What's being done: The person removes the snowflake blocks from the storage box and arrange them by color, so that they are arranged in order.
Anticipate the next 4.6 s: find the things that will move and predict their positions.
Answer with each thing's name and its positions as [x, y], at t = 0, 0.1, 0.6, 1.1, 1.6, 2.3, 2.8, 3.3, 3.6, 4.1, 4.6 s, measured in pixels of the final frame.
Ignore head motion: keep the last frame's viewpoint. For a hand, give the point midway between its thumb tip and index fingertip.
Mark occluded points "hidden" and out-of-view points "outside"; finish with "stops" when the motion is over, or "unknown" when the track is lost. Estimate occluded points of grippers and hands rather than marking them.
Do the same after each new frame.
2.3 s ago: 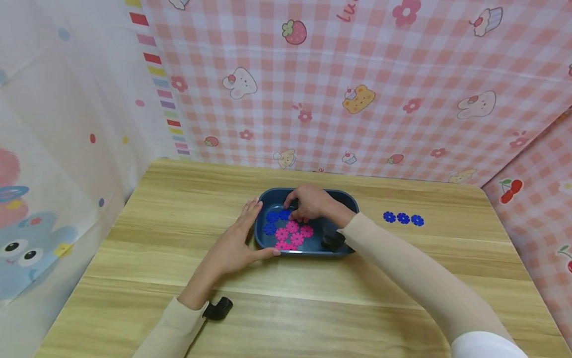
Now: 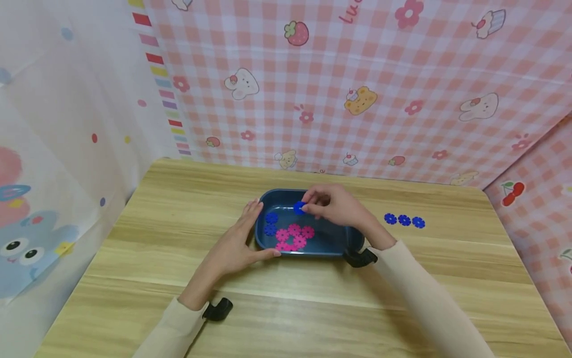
blue snowflake block: [299, 208] [304, 206] [330, 199] [369, 194] [405, 196] [431, 209] [435, 221] [433, 223] [433, 222] hidden hidden
right hand: [301, 206] [305, 204] [331, 197] [369, 193] [403, 195] [427, 208] [430, 219] [431, 219] [429, 214] [413, 203] [395, 199]

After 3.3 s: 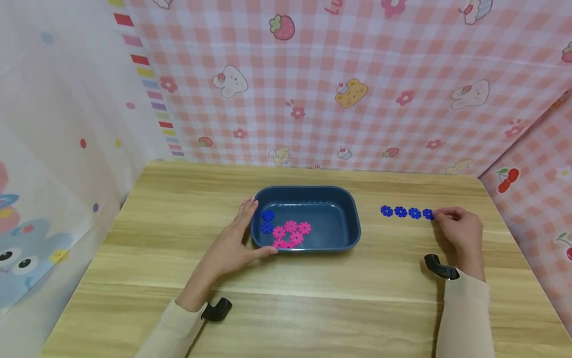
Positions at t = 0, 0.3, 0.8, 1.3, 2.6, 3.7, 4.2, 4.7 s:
right hand: [427, 210] [424, 205] [408, 195] [390, 191] [325, 198] [284, 197] [271, 206] [266, 212]

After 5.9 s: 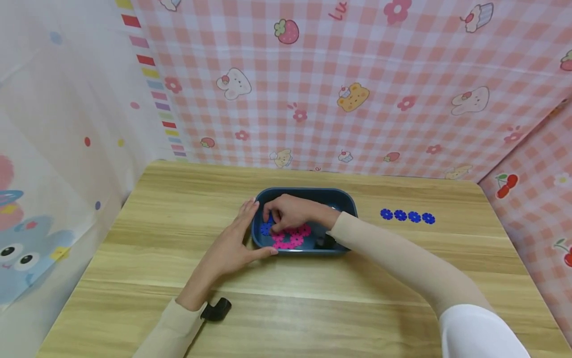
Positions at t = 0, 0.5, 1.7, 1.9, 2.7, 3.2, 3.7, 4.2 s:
blue snowflake block: [265, 229] [269, 223] [295, 213] [305, 210] [352, 200] [387, 196] [417, 201] [442, 212]
right hand: [268, 224] [273, 221] [296, 209] [305, 208] [352, 198] [385, 195] [414, 200] [436, 211]

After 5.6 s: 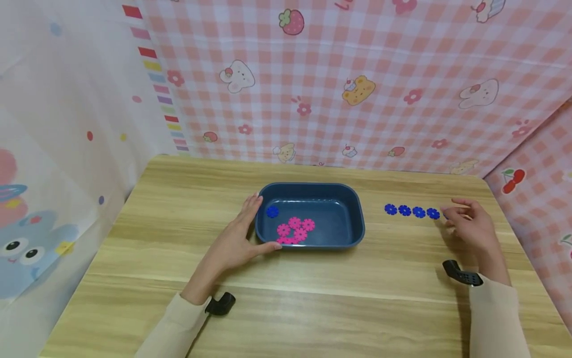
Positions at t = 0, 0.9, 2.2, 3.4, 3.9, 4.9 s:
right hand: [437, 203] [399, 189] [336, 186] [287, 199] [274, 205] [273, 211]

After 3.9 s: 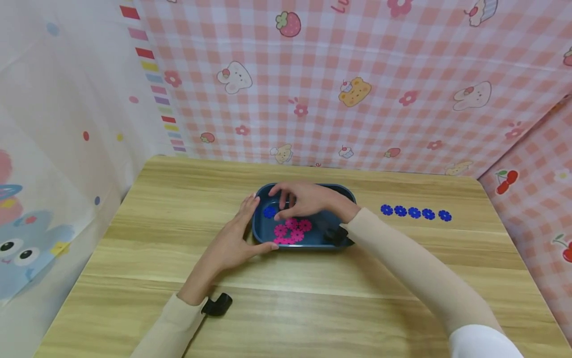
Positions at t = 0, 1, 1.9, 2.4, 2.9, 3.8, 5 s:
blue snowflake block: [269, 212] [270, 212] [283, 210] [296, 209] [317, 206] [368, 194] [448, 207]
right hand: [271, 205] [270, 212] [283, 206] [295, 205] [315, 204] [366, 192] [442, 206]

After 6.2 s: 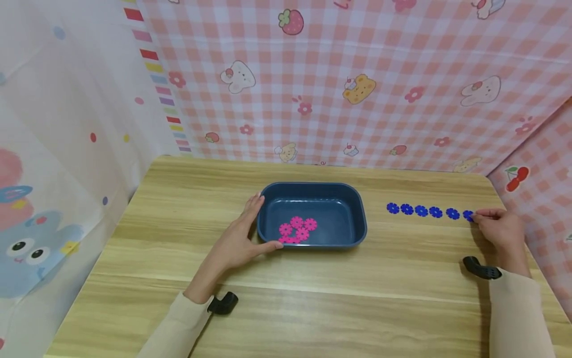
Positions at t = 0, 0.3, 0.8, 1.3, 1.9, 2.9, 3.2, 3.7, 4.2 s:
right hand: [465, 215] [462, 211] [443, 200] [424, 198] [402, 200] [359, 201] [346, 202] [319, 209] [309, 215]

